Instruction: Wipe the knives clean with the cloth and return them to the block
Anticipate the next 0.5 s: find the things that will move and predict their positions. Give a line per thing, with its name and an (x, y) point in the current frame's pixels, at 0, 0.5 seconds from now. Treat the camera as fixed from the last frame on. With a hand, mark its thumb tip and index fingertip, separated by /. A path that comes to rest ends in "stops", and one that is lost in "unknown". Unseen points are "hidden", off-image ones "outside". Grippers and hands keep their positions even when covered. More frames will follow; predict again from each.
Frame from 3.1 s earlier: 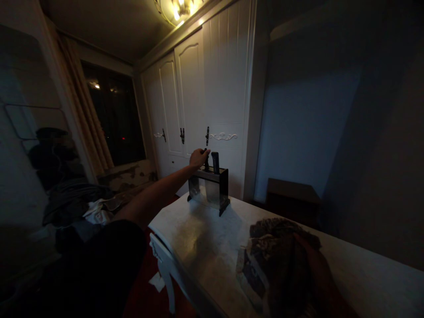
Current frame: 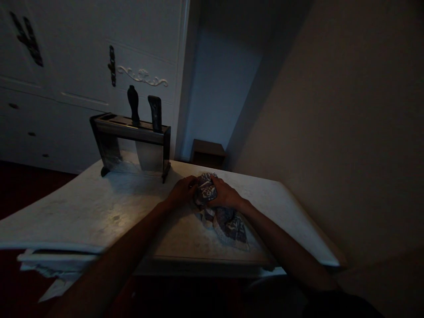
grey patterned cloth: (219, 210) (260, 214)
right hand: (206, 207)/(211, 175) (252, 202)/(254, 184)

